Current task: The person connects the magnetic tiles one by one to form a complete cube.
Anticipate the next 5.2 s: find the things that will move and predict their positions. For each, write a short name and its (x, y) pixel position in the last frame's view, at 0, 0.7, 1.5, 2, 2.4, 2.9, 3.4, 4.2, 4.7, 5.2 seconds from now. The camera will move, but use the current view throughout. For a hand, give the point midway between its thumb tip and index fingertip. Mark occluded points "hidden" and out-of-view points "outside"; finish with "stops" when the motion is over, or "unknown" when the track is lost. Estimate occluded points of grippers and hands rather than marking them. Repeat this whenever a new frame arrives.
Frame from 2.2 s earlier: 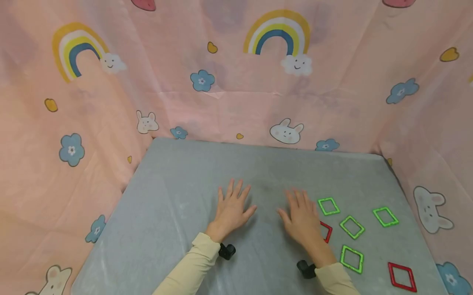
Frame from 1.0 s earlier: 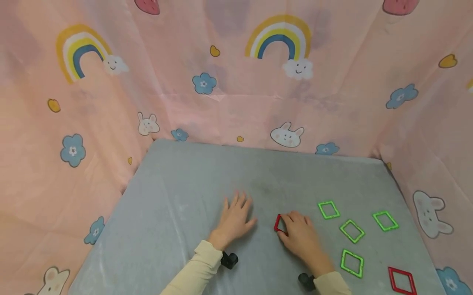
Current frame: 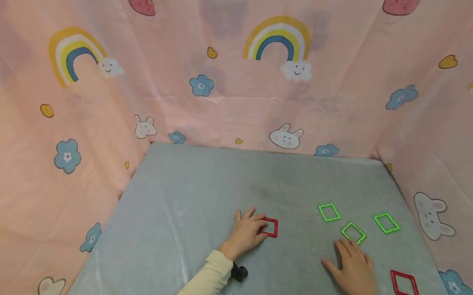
green square magnetic tile: (355, 268) (353, 269) (331, 255) (297, 236) (289, 230) (284, 227) (279, 226) (274, 222) stops
left hand: (273, 228) (273, 225) (274, 224) (273, 224) (272, 224) (273, 224) (273, 224) (272, 224) (273, 224) (277, 219)
right hand: (332, 251) (351, 271) (332, 252) (300, 232) (292, 225) (287, 223) (282, 222) (278, 218) stops

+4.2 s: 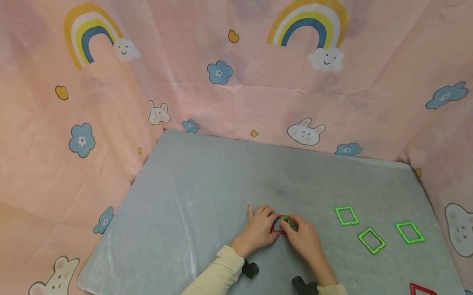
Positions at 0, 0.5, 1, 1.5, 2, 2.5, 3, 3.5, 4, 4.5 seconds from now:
red square magnetic tile: (279, 225) (278, 226) (283, 231) (284, 240) (284, 244) stops
green square magnetic tile: (289, 223) (289, 223) (288, 223) (286, 226) (286, 234) stops
green square magnetic tile: (372, 241) (372, 241) (372, 241) (372, 241) (372, 241) (372, 241) (372, 239) (371, 240) (370, 240) (359, 243)
right hand: (292, 218) (291, 217) (292, 219) (291, 222) (307, 225) (340, 233) (367, 243) (372, 241) (375, 237) (365, 241)

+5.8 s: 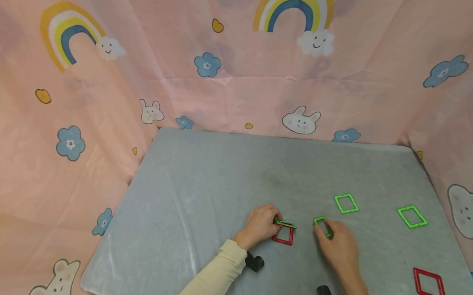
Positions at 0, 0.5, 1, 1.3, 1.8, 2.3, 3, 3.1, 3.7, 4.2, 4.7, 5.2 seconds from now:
green square magnetic tile: (323, 228) (319, 227) (308, 225) (306, 226) (303, 228) (297, 227) (296, 230) (297, 230) (300, 230) (296, 225) (292, 218) (293, 218)
left hand: (286, 221) (286, 221) (286, 221) (286, 221) (286, 221) (286, 221) (286, 221) (289, 221) (307, 221) (300, 216) (293, 210) (294, 212)
right hand: (328, 224) (324, 224) (312, 221) (310, 221) (307, 222) (304, 221) (302, 226) (303, 227) (304, 227) (324, 228) (361, 236) (424, 262)

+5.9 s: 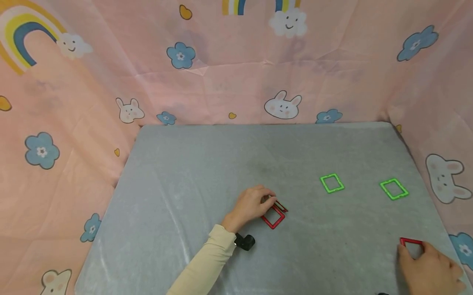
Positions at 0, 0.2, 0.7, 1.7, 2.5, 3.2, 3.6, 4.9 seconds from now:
red square magnetic tile: (273, 216) (273, 217) (273, 216) (272, 217) (271, 219) (269, 219) (269, 219) (273, 227)
green square magnetic tile: (279, 206) (279, 205) (280, 205) (279, 205) (278, 205) (277, 209) (277, 210) (268, 214)
red square magnetic tile: (413, 249) (409, 247) (357, 228) (302, 227) (279, 221) stops
left hand: (282, 197) (281, 197) (281, 196) (280, 196) (278, 197) (279, 199) (278, 201) (271, 211)
right hand: (420, 251) (416, 248) (364, 222) (306, 220) (291, 217) (290, 217) (290, 216) (343, 183)

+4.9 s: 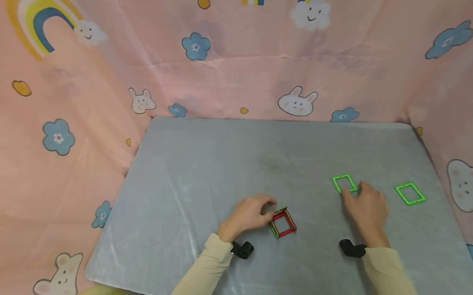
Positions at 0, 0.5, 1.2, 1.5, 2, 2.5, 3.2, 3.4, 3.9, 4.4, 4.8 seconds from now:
green square magnetic tile: (273, 229) (274, 232) (283, 229) (284, 230) (284, 230) (286, 229) stops
red square magnetic tile: (290, 220) (291, 223) (286, 209) stops
green square magnetic tile: (344, 184) (343, 184) (339, 190) (330, 198) (322, 207) (309, 217) (299, 219) stops
left hand: (282, 209) (295, 212) (286, 205) stops
right hand: (357, 185) (347, 184) (345, 188) (336, 197) (329, 205) (316, 216) (307, 216) (307, 216) (324, 215) (374, 209) (397, 204)

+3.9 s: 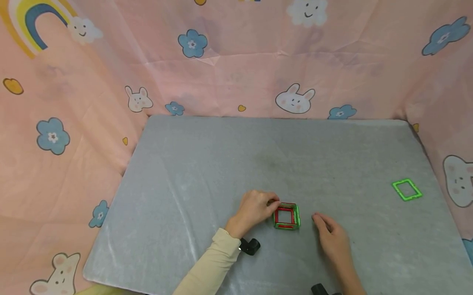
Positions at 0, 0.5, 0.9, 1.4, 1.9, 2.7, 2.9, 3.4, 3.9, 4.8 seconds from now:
green square magnetic tile: (407, 189) (407, 189) (407, 189) (405, 189) (404, 190) (383, 197) (375, 195) (348, 198) (330, 200) (303, 207)
right hand: (322, 212) (371, 205) (393, 200) (409, 192) (412, 191) (389, 196) (380, 194) (353, 198) (335, 200) (309, 207)

